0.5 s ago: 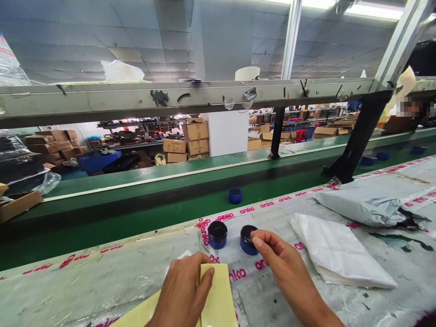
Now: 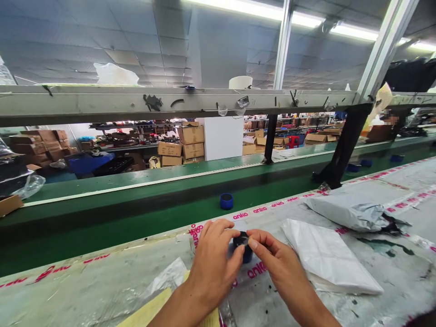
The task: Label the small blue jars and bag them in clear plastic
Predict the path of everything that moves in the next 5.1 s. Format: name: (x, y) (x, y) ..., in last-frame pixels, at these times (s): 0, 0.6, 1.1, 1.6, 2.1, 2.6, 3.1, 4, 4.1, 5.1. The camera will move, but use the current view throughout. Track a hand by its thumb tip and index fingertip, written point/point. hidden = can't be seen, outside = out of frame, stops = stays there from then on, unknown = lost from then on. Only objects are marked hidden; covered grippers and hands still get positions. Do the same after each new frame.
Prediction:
left hand: (239, 247)/(243, 237) (231, 241)/(235, 245) (242, 258)/(238, 216) (242, 257)/(239, 214) (241, 257)/(238, 216) (242, 257)/(239, 218) (241, 259)/(240, 219) (241, 257)/(241, 219) (241, 258)/(240, 220) (240, 253)/(241, 214)
right hand: (250, 239)/(247, 245) (250, 242)/(246, 246) (255, 233)/(253, 231) (255, 241)/(254, 249) (252, 243)/(251, 252) (251, 242)/(251, 249) (251, 242)/(249, 249) (251, 242)/(249, 242) (251, 242)/(249, 241) (252, 233)/(249, 235)

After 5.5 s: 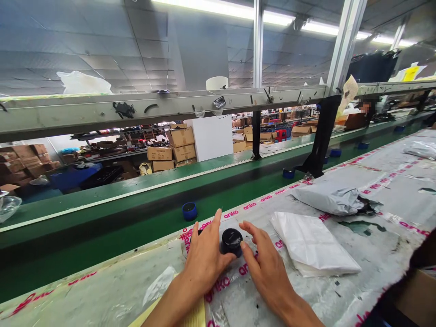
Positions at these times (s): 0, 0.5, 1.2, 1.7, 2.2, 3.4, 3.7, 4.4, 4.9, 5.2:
small blue jar with black lid: (232, 243) (244, 233) (239, 239) stops
small blue jar with black lid: (189, 211) (188, 211) (166, 240) hidden hidden (210, 285) (204, 276) (197, 281) stops
left hand: (228, 250)/(220, 210) (192, 220)/(182, 198) (184, 237)/(173, 208) (197, 312)/(200, 249) (203, 317)/(203, 245) (228, 285)/(224, 246) (220, 275)/(214, 243) (222, 275)/(217, 248) (221, 275)/(215, 248) (218, 276)/(215, 247)
right hand: (245, 242)/(242, 224) (243, 240)/(249, 217) (245, 234)/(246, 225) (192, 239)/(195, 234) (199, 237)/(199, 245) (235, 234)/(233, 231) (232, 256)/(225, 258) (219, 264)/(219, 273) stops

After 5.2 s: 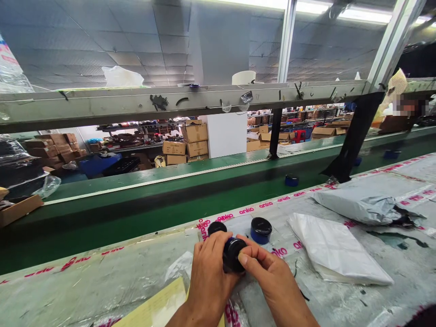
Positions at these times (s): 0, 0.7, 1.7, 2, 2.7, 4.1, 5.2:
small blue jar with black lid: (234, 254) (233, 254) (232, 255) (233, 259) (235, 263) (236, 264) (239, 263)
left hand: (236, 263)/(234, 237) (233, 260)/(231, 236) (231, 260)/(230, 236) (232, 268)/(234, 242) (238, 270)/(236, 249) (241, 276)/(231, 241) (240, 277)/(234, 241)
right hand: (239, 253)/(240, 263) (237, 253)/(236, 262) (235, 253)/(234, 260) (237, 257)/(235, 263) (240, 258)/(237, 267) (240, 258)/(240, 270) (244, 252)/(244, 250)

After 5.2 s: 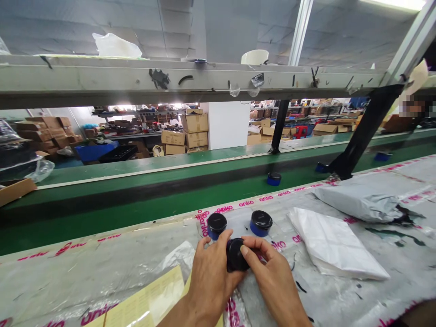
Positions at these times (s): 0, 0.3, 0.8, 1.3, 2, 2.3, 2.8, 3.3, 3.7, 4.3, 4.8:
yellow label sheet: hidden hidden hidden hidden hidden hidden (201, 270) (201, 270) (201, 270) (207, 286) (200, 297)
small blue jar with black lid: (237, 254) (236, 254) (235, 253) (233, 249) (239, 239) (239, 233) (240, 237) stops
small blue jar with black lid: (274, 179) (274, 179) (274, 179) (274, 179) (274, 179) (274, 179) (261, 179) (221, 190) (153, 244) (141, 259) (136, 262)
left hand: (238, 268)/(234, 233) (239, 269)/(232, 232) (242, 268)/(236, 242) (236, 260)/(235, 247) (241, 251)/(241, 230) (236, 244)/(237, 212) unknown
right hand: (244, 244)/(243, 242) (244, 243)/(242, 240) (252, 248)/(248, 234) (246, 268)/(243, 240) (269, 259)/(270, 238) (281, 244)/(278, 228) (258, 174)/(260, 167) (214, 196)/(222, 179) (181, 268)/(187, 232) (215, 271)/(210, 252) (197, 289)/(196, 279)

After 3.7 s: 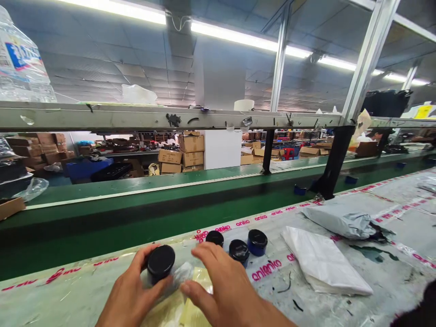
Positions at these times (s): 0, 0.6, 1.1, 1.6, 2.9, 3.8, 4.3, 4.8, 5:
yellow label sheet: (196, 304) (208, 316) outside outside outside outside outside outside outside
small blue jar with black lid: (159, 263) (151, 278) stops
left hand: (169, 273)/(160, 249) (161, 288)/(158, 252) (195, 292)/(199, 309) (188, 302)/outside (176, 309)/outside (176, 315)/outside (176, 318)/outside unknown
right hand: (189, 284)/(193, 250) (219, 291)/(212, 272) (204, 305)/(202, 298) (190, 306)/(190, 311) (186, 309)/(187, 321) (186, 322)/outside (182, 326)/outside outside outside

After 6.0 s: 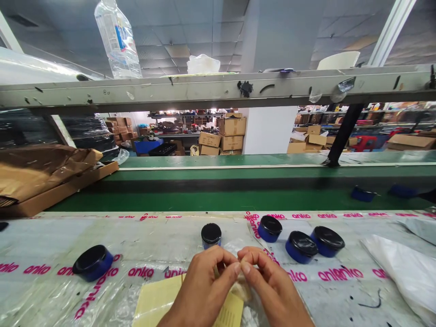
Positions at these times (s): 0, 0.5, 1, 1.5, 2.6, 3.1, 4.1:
left hand: (240, 261)/(240, 275) (214, 238)/(214, 241) (212, 252)/(203, 212) (219, 249)/(208, 210) (223, 253)/(209, 211) stops
right hand: (244, 261)/(245, 273) (245, 257)/(241, 266) (232, 226)/(228, 234) (222, 229)/(220, 231) (217, 235)/(220, 245) (217, 234)/(220, 246) (217, 235)/(220, 242)

